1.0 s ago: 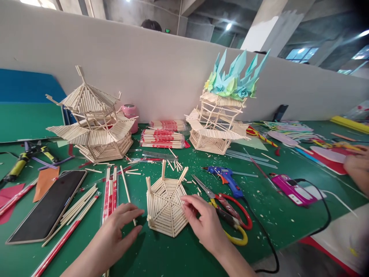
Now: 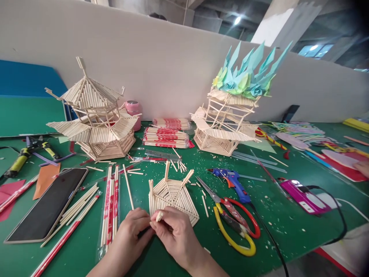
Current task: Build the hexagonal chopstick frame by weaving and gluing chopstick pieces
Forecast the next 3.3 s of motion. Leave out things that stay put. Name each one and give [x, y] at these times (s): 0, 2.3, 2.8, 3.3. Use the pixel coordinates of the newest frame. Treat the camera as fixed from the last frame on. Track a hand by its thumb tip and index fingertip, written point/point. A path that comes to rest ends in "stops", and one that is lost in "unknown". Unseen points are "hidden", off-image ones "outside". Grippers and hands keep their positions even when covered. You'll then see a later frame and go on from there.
left hand: [156, 224]/[155, 236] [98, 195]/[97, 200] unknown
right hand: [155, 219]/[152, 230] [205, 204]/[202, 198] [202, 202]/[199, 195] [201, 204]/[198, 196]

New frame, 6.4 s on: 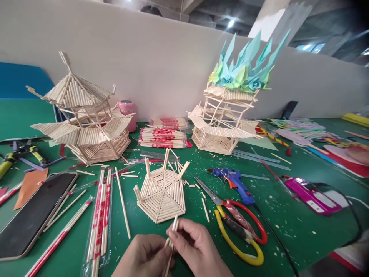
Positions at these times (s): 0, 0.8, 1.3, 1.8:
short chopstick piece: [170, 248] [141, 220] stops
short chopstick piece: [171, 237] [163, 234] [158, 233] [159, 245]
short chopstick piece: [174, 237] [166, 232] [161, 232] [162, 235]
left hand: [179, 241]/[177, 270] [149, 207]/[155, 214] [147, 210]/[151, 211] [147, 209]/[152, 209]
right hand: [169, 229]/[174, 244] [164, 235]/[174, 245] [161, 238]/[165, 244] [161, 239]/[165, 242]

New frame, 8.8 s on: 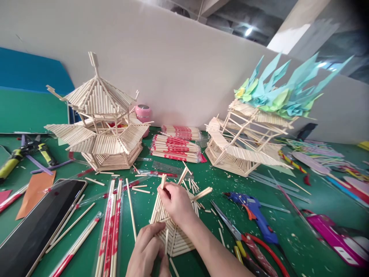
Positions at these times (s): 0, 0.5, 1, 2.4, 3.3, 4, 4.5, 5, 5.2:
short chopstick piece: [166, 245] [166, 244] hidden [169, 263] [163, 248] [149, 251] [146, 232] [146, 238] [148, 240]
right hand: [161, 188]/[158, 193] [161, 188]/[159, 195] [161, 192]/[159, 189] [249, 234]/[242, 224] [245, 216]/[240, 208] [252, 220]/[246, 211] [165, 192]/[164, 177] [194, 204]/[187, 193] [198, 213]/[197, 195]

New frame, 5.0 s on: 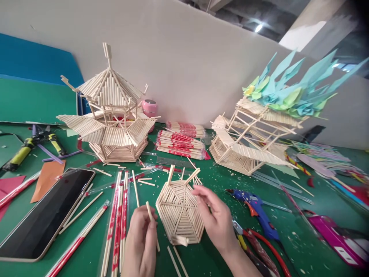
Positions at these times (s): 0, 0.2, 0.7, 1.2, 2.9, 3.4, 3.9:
hexagonal chopstick frame: [181, 209] [182, 209] [185, 209] [200, 193] [209, 186] [180, 182] [174, 189]
left hand: [156, 218]/[159, 218] [155, 214]/[157, 210] [151, 209]/[153, 207] [154, 215]/[156, 214] unknown
right hand: [199, 198]/[192, 187] [202, 207]/[201, 190] [203, 197]/[199, 186] [212, 174]/[204, 167] [206, 158]/[199, 159] [199, 182]/[197, 170] [197, 199]/[197, 181]

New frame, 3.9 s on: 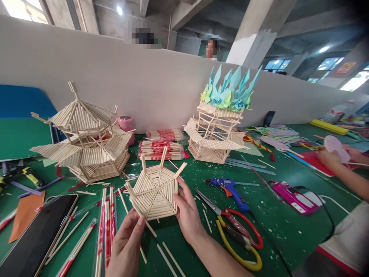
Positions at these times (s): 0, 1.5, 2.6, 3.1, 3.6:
hexagonal chopstick frame: [156, 191] [150, 207] [162, 207] stops
right hand: [174, 193]/[176, 179] [166, 210]/[162, 186] [172, 236]/[165, 229] [173, 232]/[167, 227] [180, 263]/[181, 260]

